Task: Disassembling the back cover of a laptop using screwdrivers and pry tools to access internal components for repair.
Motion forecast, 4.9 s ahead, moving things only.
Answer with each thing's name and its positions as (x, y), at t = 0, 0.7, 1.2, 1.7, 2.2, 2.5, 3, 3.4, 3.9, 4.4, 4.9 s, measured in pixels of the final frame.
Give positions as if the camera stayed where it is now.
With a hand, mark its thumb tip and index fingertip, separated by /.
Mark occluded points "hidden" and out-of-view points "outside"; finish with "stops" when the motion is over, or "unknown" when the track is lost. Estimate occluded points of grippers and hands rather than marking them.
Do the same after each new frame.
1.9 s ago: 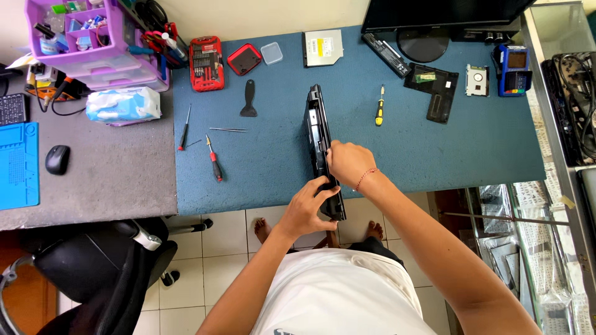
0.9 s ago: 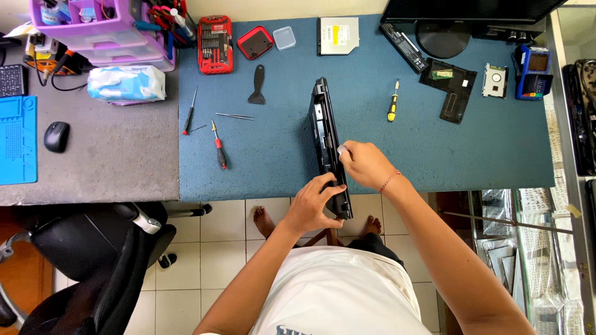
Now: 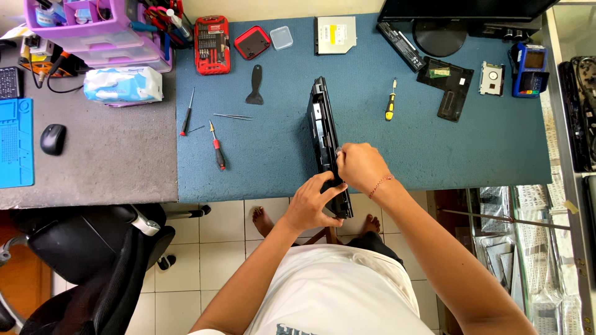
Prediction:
black laptop: (326, 148) (324, 148) (323, 148) (324, 148) (325, 148) (327, 148) (327, 149) (326, 148) (330, 150) (348, 146) (328, 139)
flat metal pry tool: (340, 151) hidden hidden hidden hidden hidden hidden hidden (350, 131) (374, 140) (365, 150)
left hand: (340, 214)/(344, 187) (339, 214)/(345, 189) (339, 212)/(344, 187) (342, 212)/(348, 186) (341, 214)/(347, 187) (343, 213)/(347, 186) (345, 213)/(349, 185) (345, 213)/(348, 185) (349, 226)/(347, 182) (309, 134)/(306, 143) (283, 118)/(297, 121)
right hand: (340, 156)/(344, 163) (332, 140)/(339, 145) (331, 130)/(337, 135) (333, 132)/(340, 137) (334, 128)/(337, 133) (332, 117)/(336, 120) (327, 93)/(332, 97) (328, 92)/(329, 104) (337, 138)/(355, 140) (372, 140)/(378, 144) (358, 146)/(366, 160)

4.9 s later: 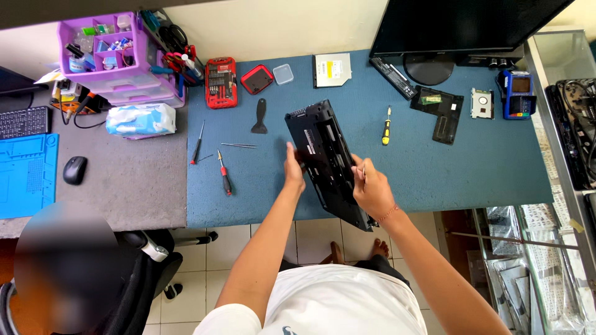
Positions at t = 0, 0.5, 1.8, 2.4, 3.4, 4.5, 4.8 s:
black laptop: (329, 164) (326, 152) (324, 161) stops
flat metal pry tool: (362, 173) (358, 209) (354, 174) (353, 182) (353, 185) (349, 178) (348, 178)
left hand: (286, 145)/(300, 148) (288, 119)/(296, 114) (312, 126)/(292, 115) (309, 140)/(299, 108) (316, 144)/(298, 107) (322, 151)/(298, 105) (323, 154)/(298, 106)
right hand: (355, 169)/(363, 182) (352, 196)/(359, 210) (350, 175)/(347, 169) (350, 183)/(348, 179) (348, 187)/(348, 183) (350, 182)/(348, 177) (345, 180)/(343, 177)

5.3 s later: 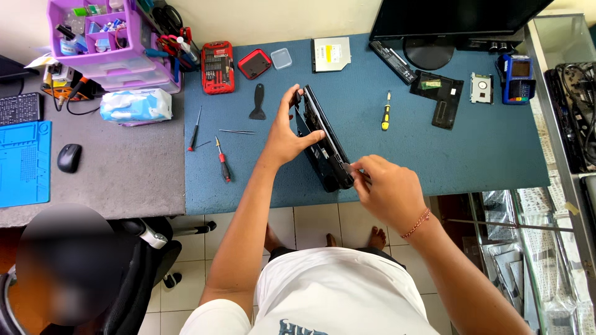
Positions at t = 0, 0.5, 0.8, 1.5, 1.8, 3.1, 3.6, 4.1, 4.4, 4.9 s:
black laptop: (324, 141) (323, 141) (324, 142) (324, 144) (324, 144) (325, 145) (328, 146) (330, 141) (347, 131) (359, 128)
flat metal pry tool: (358, 173) (358, 175) (358, 176) (356, 176) (355, 176) hidden (361, 187) (378, 189) (395, 180) (408, 172)
left hand: (324, 134)/(296, 86) (324, 134)/(294, 87) (324, 135)/(293, 88) (329, 138)/(338, 129) (325, 138)/(330, 106) (325, 138)/(322, 106) (325, 137)/(323, 104) (334, 135)/(297, 77) (319, 105)/(320, 96) (339, 103)/(330, 96)
right hand: (358, 177)/(358, 172) (358, 183)/(359, 185) (355, 178)/(361, 182) (355, 179)/(359, 182) (348, 175)/(358, 188) (360, 195)/(364, 204) (355, 185)/(366, 196) (350, 192)/(373, 193) (380, 170)/(393, 180) (394, 162)/(402, 173)

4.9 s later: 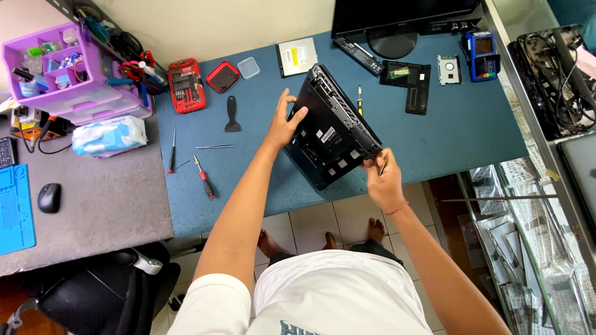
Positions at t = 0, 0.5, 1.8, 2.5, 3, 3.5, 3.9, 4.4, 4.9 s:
black laptop: (331, 128) (330, 134) (304, 151) (296, 167) (296, 152) stops
flat metal pry tool: (383, 166) (397, 140) (375, 135) (350, 193) (358, 188) (371, 174) (383, 162) (399, 146) (399, 146)
yellow and black screwdriver: (359, 102) (359, 102) (359, 102) (359, 102) (359, 102) (359, 102) (364, 110) (380, 149) (364, 165)
wooden stool: (331, 242) (331, 242) (331, 242) (331, 242) (331, 242) (335, 259) (335, 248) (337, 236) (340, 230)
left hand: (306, 107)/(298, 101) (304, 114)/(289, 113) (276, 124)/(263, 128) (307, 136)/(292, 131) (313, 126)/(302, 108) (331, 277)/(325, 262) (337, 256)/(330, 254) (341, 242)/(329, 243) (341, 193)/(340, 188)
right hand: (369, 158)/(377, 167) (381, 135)/(388, 141) (358, 140)/(370, 138) (340, 184)/(346, 184) (348, 177)/(348, 179) (388, 129)/(390, 108) (374, 111)/(364, 107) (377, 146)/(378, 141) (357, 167)/(359, 158)

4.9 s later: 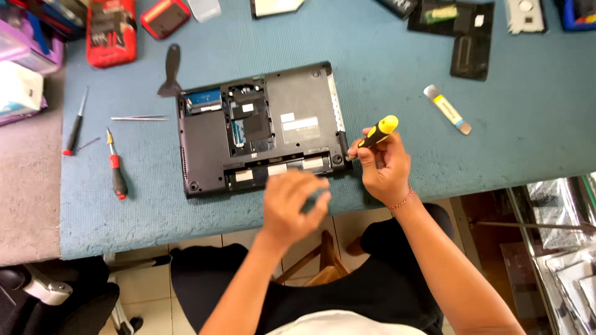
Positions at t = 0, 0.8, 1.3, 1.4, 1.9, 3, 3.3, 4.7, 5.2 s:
flat metal pry tool: (448, 110) (448, 110) (448, 110) (448, 110) (448, 110) (362, 171) (363, 171) (359, 180) (358, 176)
yellow and black screwdriver: (373, 137) (357, 137) (357, 124) (358, 131) (395, 116) (378, 112) stops
left hand: (329, 195)/(328, 186) (389, 150)/(370, 113) (374, 133)/(384, 104) (362, 126)/(381, 108) (343, 185)/(344, 133) (350, 175)/(344, 136) (350, 175)/(345, 138) (349, 180)/(344, 148) (351, 180)/(345, 147)
right hand: (361, 150)/(366, 135) (344, 154)/(352, 141) (354, 144)/(352, 120) (356, 142)/(353, 120) (398, 119)/(391, 122) (358, 174)/(347, 165) (357, 173)/(353, 163) (354, 177)/(354, 188) (354, 172)/(357, 184)

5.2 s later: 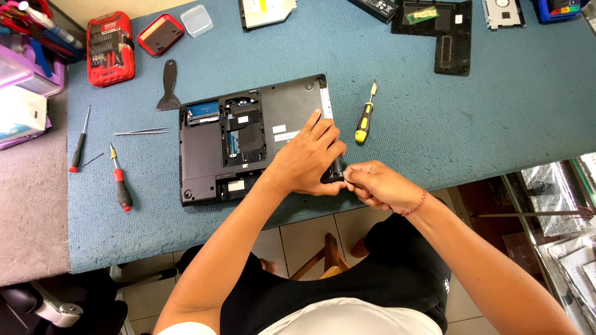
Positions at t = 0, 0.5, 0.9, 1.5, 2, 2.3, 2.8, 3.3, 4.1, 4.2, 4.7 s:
black laptop: (260, 141) (259, 144) (259, 145) (259, 142) (259, 138) (260, 136) (256, 131) (238, 106) hidden hidden hidden
flat metal pry tool: (350, 179) (350, 182) (355, 222) (334, 215) (330, 202) (332, 198) (334, 192) (321, 169) hidden hidden hidden
left hand: (345, 183)/(337, 152) (342, 185)/(337, 155) (322, 193)/(334, 149) (318, 190)/(326, 143) (325, 180)/(326, 134) (326, 176)/(327, 130) (323, 173)/(325, 122) (303, 151)/(296, 92) (237, 220)/(175, 85) (236, 213)/(181, 87) (235, 198)/(186, 96)
right hand: (348, 176)/(351, 187) (350, 180)/(353, 193) (354, 207)/(342, 205) (338, 201)/(329, 198) (339, 186)/(335, 183) (340, 182)/(336, 177) (340, 177)/(337, 171) (296, 163)/(328, 165) (239, 217)/(283, 231) (238, 199)/(285, 212) (245, 153)/(296, 146)

